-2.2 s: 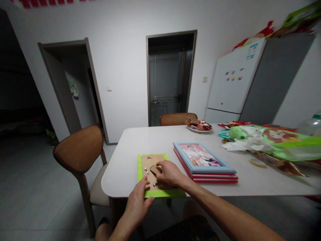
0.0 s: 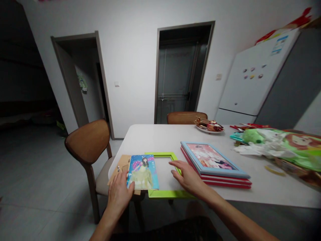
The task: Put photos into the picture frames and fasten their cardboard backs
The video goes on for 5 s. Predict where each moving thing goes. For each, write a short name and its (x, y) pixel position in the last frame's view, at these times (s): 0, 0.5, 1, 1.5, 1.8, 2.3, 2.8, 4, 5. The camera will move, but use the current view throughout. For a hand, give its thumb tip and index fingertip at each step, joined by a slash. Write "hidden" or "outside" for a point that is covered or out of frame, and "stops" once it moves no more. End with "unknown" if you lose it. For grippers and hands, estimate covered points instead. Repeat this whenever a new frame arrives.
brown cardboard frame back with stand: (123, 170) (123, 170) (123, 170) (123, 170) (123, 170) (123, 170) (124, 174) (162, 174) (161, 172)
photo of a woman in a pale dress: (143, 172) (143, 173) (139, 160) (165, 162) (172, 168) (165, 168) (161, 172) hidden hidden
left hand: (131, 181)/(130, 171) (144, 193)/(149, 175) (138, 171)/(142, 162) (150, 166)/(146, 159) (165, 194)/(160, 174) (163, 200)/(164, 190) (134, 197)/(134, 176) (162, 185)/(163, 186) (164, 195)/(160, 186)

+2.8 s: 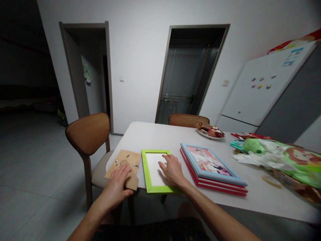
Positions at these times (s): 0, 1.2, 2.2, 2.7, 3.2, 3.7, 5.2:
brown cardboard frame back with stand: (124, 167) (162, 170) (160, 169) (157, 170) (157, 166) (156, 167) (171, 164)
left hand: (130, 190)/(132, 171) (158, 182)/(159, 183) (159, 192)/(156, 183) (157, 190)/(156, 181) (157, 192)/(155, 183) (156, 194)/(154, 184) (161, 190)/(169, 183)
right hand: (159, 162)/(161, 157) (175, 178)/(168, 170) (170, 167)/(167, 167) (161, 184)/(156, 182) (153, 168)/(150, 168) (151, 168)/(149, 166) (168, 151)/(166, 150)

